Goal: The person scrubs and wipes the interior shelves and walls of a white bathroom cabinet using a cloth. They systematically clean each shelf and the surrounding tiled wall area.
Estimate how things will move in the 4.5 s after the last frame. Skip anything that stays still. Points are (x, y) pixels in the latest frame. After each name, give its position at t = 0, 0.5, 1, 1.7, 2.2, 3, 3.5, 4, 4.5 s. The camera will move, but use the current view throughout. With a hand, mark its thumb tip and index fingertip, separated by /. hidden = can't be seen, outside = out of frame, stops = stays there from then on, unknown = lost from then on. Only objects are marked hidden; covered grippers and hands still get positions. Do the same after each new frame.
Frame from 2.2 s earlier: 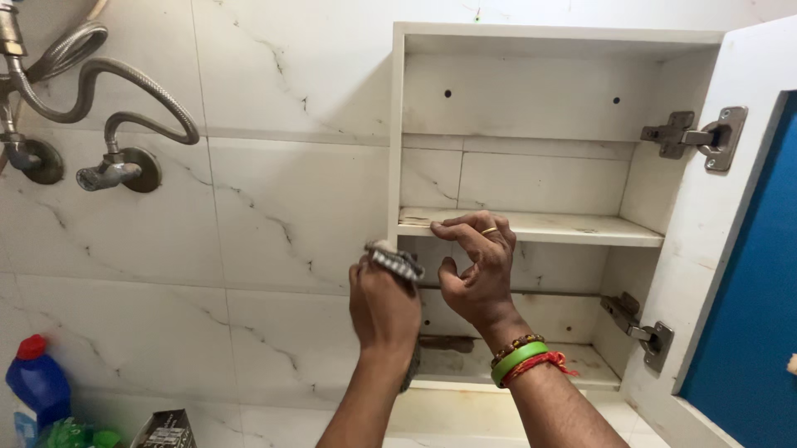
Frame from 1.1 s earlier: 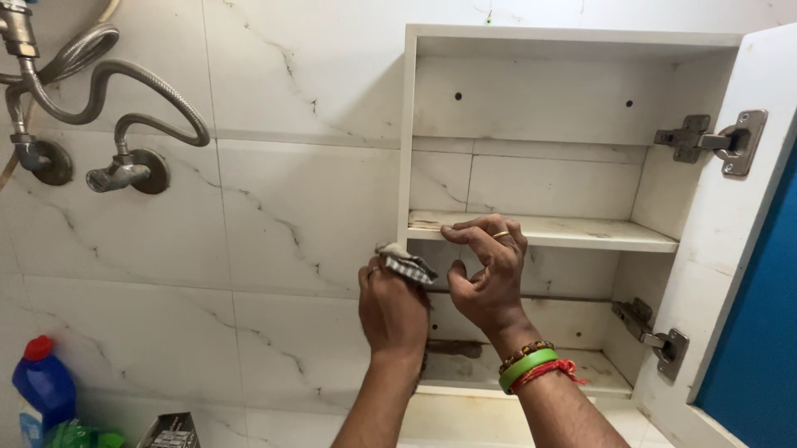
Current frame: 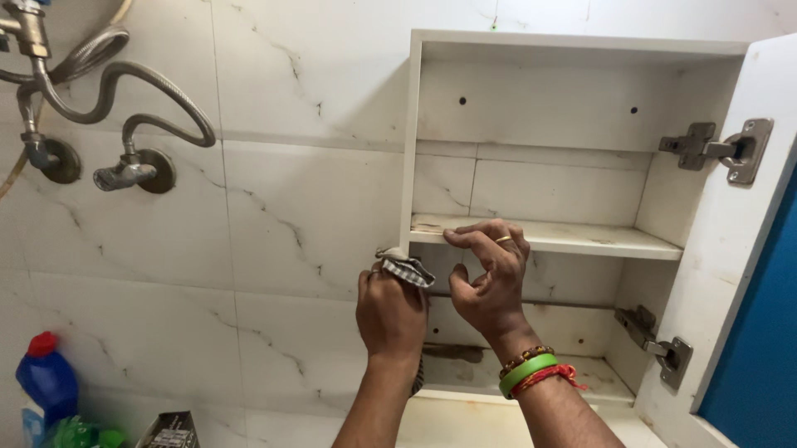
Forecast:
dark checkered cloth: (406, 270) (406, 374) (407, 285) (406, 313) (405, 353) (409, 256) (413, 387) (381, 423) outside
left hand: (417, 280)/(407, 272) (404, 375)/(398, 380) (414, 290)/(402, 278) (417, 312)/(399, 299) (404, 342)/(397, 339) (416, 262)/(400, 258) (406, 379)/(397, 390) (400, 386)/(397, 414) (412, 408)/(420, 421)
right hand: (463, 269)/(449, 244) (462, 269)/(448, 246) (464, 269)/(450, 247) (464, 267)/(449, 247) (459, 268)/(446, 248) (460, 272)/(446, 252) (462, 276)/(447, 251) (459, 286)/(447, 251) (419, 446)/(425, 433)

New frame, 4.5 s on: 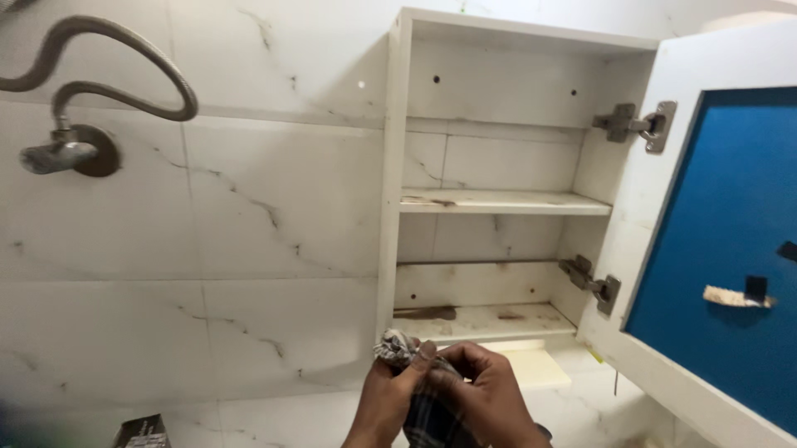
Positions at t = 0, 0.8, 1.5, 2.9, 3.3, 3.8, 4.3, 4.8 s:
dark checkered cloth: (423, 396) (397, 349) (407, 258) (381, 154) (383, 89) (394, 60) (388, 73) (379, 77)
left hand: (427, 341)/(427, 356) (368, 313)/(353, 307) (420, 281)/(398, 259) (382, 161)/(375, 147) (382, 111)/(382, 94) (392, 66)/(386, 40) (388, 88)/(381, 68) (381, 99)/(367, 72)
right hand: (433, 374)/(434, 365) (419, 313)/(415, 296) (413, 233)/(414, 225) (397, 16)/(397, 13) (399, 18)/(396, 14) (397, 16)/(392, 13) (401, 20)/(391, 16) outside/(393, 9)

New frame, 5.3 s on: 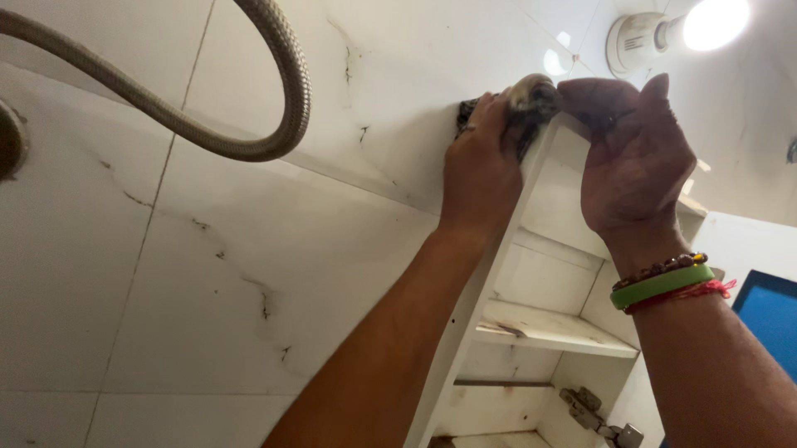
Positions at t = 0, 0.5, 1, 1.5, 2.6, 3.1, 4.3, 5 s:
dark checkered cloth: (527, 107) (514, 160) (504, 170) (496, 181) (508, 194) (481, 278) (450, 299) (437, 356)
left hand: (517, 119)/(514, 89) (492, 182)/(499, 138) (489, 188)/(488, 176) (484, 202)/(483, 192) (493, 218)/(488, 166) (468, 312)/(468, 265) (435, 314)/(431, 277) (423, 379)/(417, 336)
right hand: (673, 87)/(585, 90) (680, 83)/(593, 93) (644, 89)/(587, 97) (657, 91)/(587, 102) (622, 94)/(573, 102) (515, 157)/(537, 126) (531, 155)/(542, 144) (479, 337)/(472, 334)

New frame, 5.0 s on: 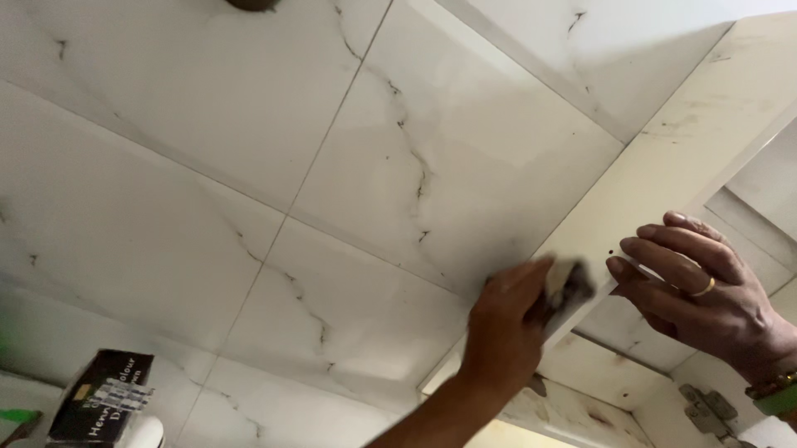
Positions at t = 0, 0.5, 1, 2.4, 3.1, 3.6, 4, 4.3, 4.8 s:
dark checkered cloth: (564, 286) (542, 310) (561, 276) (435, 403) (510, 374) (499, 375) (612, 237) (535, 314) (653, 190)
left hand: (541, 304)/(549, 261) (515, 329)/(526, 298) (527, 299)/(547, 258) (421, 376)/(419, 342) (503, 367)/(506, 337) (506, 349)/(502, 313) (609, 287)/(602, 245) (538, 345)/(510, 297) (649, 229)/(649, 182)
right hand: (617, 284)/(613, 277) (606, 273)/(612, 281) (611, 276)/(607, 278) (606, 272)/(602, 277) (609, 279)/(608, 274) (615, 301)/(620, 262) (621, 296)/(636, 251) (609, 296)/(629, 250) (622, 278)/(666, 223)

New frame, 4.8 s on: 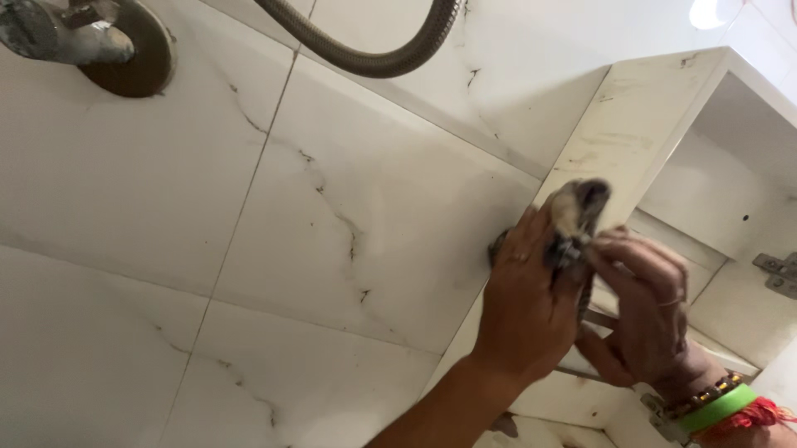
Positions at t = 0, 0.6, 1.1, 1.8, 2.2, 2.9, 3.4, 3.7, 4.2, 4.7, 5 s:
dark checkered cloth: (574, 221) (540, 291) (576, 261) (617, 150) (547, 268) (566, 259) (621, 149) (557, 265) (624, 130) (555, 278) (578, 259)
left hand: (578, 259)/(569, 214) (527, 322)/(520, 269) (560, 293)/(562, 240) (588, 176)/(596, 129) (523, 291)/(525, 231) (555, 297)/(544, 236) (601, 173)/(603, 139) (546, 295)/(534, 240) (603, 156)/(603, 112) (537, 310)/(543, 261) (558, 290)/(552, 229)
right hand: (565, 308)/(591, 251) (570, 320)/(602, 244) (560, 333)/(603, 263) (597, 270)/(605, 242) (597, 272)/(597, 242) (606, 284)/(609, 242) (617, 283)/(618, 245) (622, 291)/(624, 249) (630, 292)/(621, 254) (634, 296)/(627, 252) (640, 297)/(627, 254)

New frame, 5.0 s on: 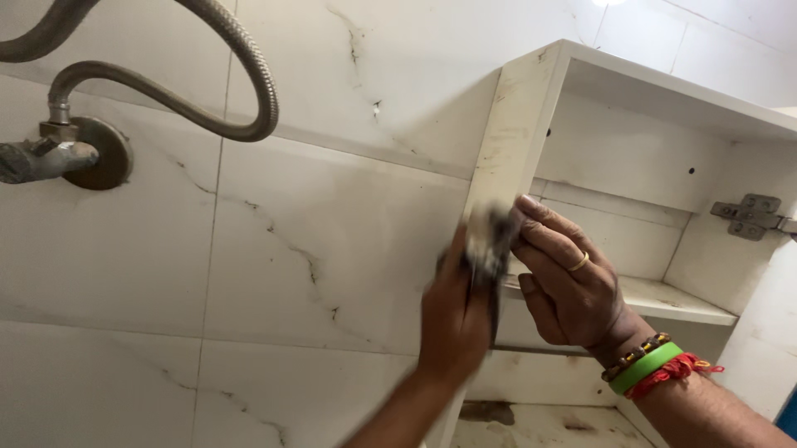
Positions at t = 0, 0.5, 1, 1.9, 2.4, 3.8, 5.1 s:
dark checkered cloth: (491, 240) (465, 289) (440, 388) (430, 432) (484, 263) (528, 93) (481, 229)
left hand: (478, 269)/(465, 219) (459, 325)/(453, 288) (458, 408)/(449, 367) (437, 440)/(424, 397) (497, 289)/(476, 244) (535, 103)/(522, 79) (481, 252)/(479, 227)
right hand: (533, 264)/(511, 231) (524, 264)/(510, 237) (525, 265)/(511, 236) (519, 274)/(518, 239) (519, 272)/(517, 236) (539, 247)/(541, 218) (500, 265)/(507, 245)

